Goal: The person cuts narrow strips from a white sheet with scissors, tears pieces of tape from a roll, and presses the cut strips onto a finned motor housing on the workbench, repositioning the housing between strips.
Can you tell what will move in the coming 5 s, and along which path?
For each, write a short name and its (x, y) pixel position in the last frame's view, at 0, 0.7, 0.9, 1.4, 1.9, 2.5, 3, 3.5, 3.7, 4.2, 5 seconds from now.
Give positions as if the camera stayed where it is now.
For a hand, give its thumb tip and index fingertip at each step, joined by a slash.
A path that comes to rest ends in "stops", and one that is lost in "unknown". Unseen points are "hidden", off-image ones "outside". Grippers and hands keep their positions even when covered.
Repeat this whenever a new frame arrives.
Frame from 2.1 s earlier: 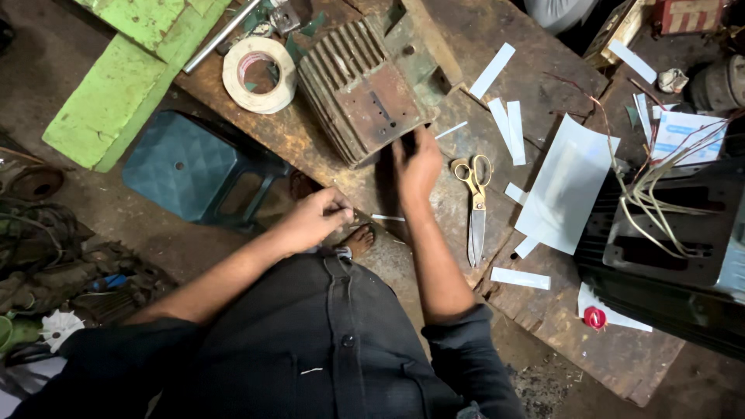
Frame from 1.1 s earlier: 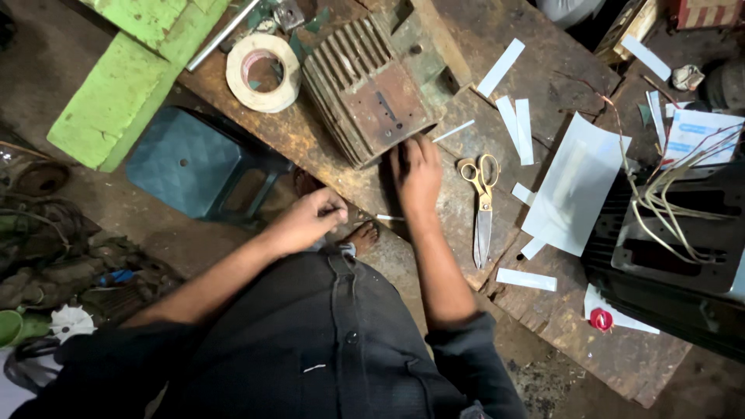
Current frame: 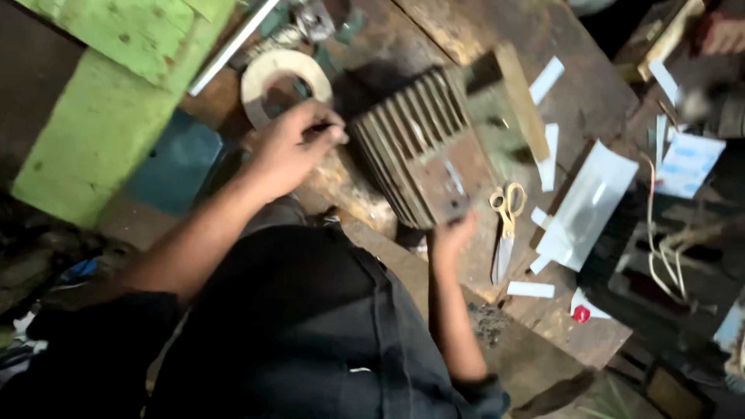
finned motor housing: (440, 144) (452, 166) (456, 171) (466, 188) (464, 179) (466, 178) (466, 176) (459, 180) (437, 164) (432, 140) (432, 140)
white paper strip: (549, 154) (549, 154) (549, 154) (549, 154) (549, 154) (549, 154) (549, 154) (549, 154) (549, 154) (549, 154) (453, 266)
left hand: (339, 134)/(336, 127) (416, 111)/(414, 104) (421, 128)/(421, 122) (417, 134)/(429, 138) (431, 137)/(428, 143) (451, 139)/(446, 146) (467, 142)/(449, 142) (429, 122)/(432, 127) (414, 106)/(419, 109) (337, 92)/(334, 89) (443, 276)/(453, 258)
right hand: (439, 204)/(453, 196) (448, 261)/(455, 246) (445, 264)/(447, 249) (457, 271)/(462, 262) (468, 265)/(473, 250) (462, 262)/(470, 248) (462, 260)/(471, 246) (457, 259)/(457, 252) (430, 239)/(438, 230) (534, 173)/(550, 178) (457, 260)/(466, 246)

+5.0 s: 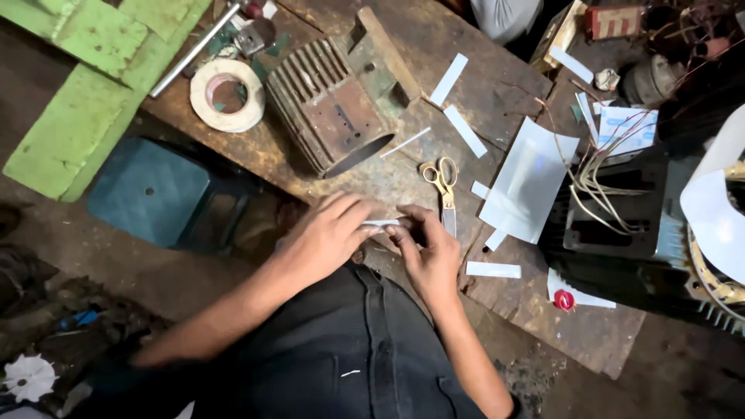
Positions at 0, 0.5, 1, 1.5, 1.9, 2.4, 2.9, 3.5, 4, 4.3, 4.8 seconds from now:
gold-handled scissors: (446, 198) (446, 198) (446, 198) (446, 198) (446, 198) (446, 198) (446, 198) (446, 198) (445, 194) (434, 236) (433, 223)
white paper strip: (382, 223) (382, 230) (372, 228) (374, 251) (389, 216) (402, 220) (423, 209) (402, 252) (387, 186) stops
left hand: (370, 231)/(376, 211) (374, 227)/(379, 215) (383, 214)/(385, 204) (396, 224)/(392, 212) (386, 221)/(381, 195) (389, 219)/(394, 212) (399, 211)/(401, 201) (392, 241)/(398, 236) (396, 225)/(403, 216) (393, 230)/(407, 213) (398, 231)/(402, 224)
right hand: (396, 229)/(402, 214) (389, 241)/(391, 232) (390, 216)/(394, 213) (407, 231)/(409, 227) (413, 234)/(415, 214) (410, 232)/(414, 226) (425, 215)/(430, 210) (407, 259)/(414, 256) (439, 207)/(457, 189) (422, 220)/(434, 215) (425, 216)/(433, 207)

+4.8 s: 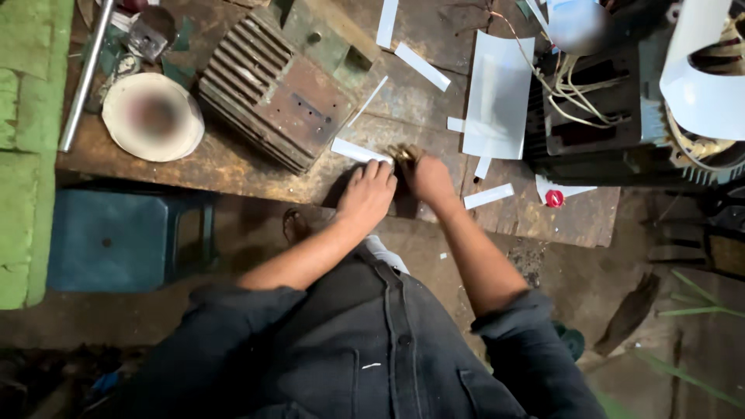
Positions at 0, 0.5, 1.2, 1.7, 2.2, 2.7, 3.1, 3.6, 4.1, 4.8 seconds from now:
gold-handled scissors: (414, 170) (427, 199) (431, 191) (418, 183) (413, 174) (424, 155) (429, 165) stops
white paper strip: (361, 152) (397, 175) (353, 140) (354, 159) (352, 158) (351, 172) (350, 187) (296, 152) hidden hidden
left hand: (384, 189)/(384, 181) (400, 219)/(406, 210) (393, 163)/(392, 156) (370, 202)/(379, 174) (376, 190)/(380, 177) (376, 157)/(383, 143) (339, 179)/(332, 172) (278, 211)/(263, 200) (265, 229)/(255, 221) (255, 218)/(247, 210)
right hand: (404, 164)/(407, 153) (410, 174)/(405, 178) (416, 168)/(424, 166) (396, 173)/(398, 160) (396, 164)/(399, 151) (403, 168)/(420, 137) (352, 197)/(354, 172) (298, 150)/(298, 146) (299, 154)/(298, 150) (303, 154)/(304, 155)

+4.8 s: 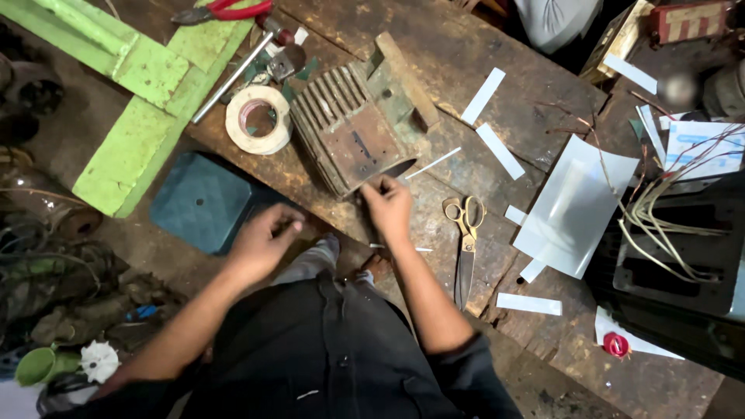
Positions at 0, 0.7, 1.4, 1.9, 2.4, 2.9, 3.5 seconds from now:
white paper strip: (501, 151) (501, 151) (501, 151) (498, 148) (506, 141) (417, 225) hidden
left hand: (299, 226)/(297, 217) (281, 80)/(288, 85) (305, 88)/(302, 80) (315, 89)/(315, 91) (313, 105)/(305, 98) (419, 234)/(415, 215) (413, 219)/(421, 211)
right hand: (365, 191)/(367, 192) (366, 196)/(368, 198) (368, 191)/(379, 182) (496, 175)/(506, 169) (527, 156)/(538, 146) (454, 210)/(460, 205) (466, 211)/(474, 216)

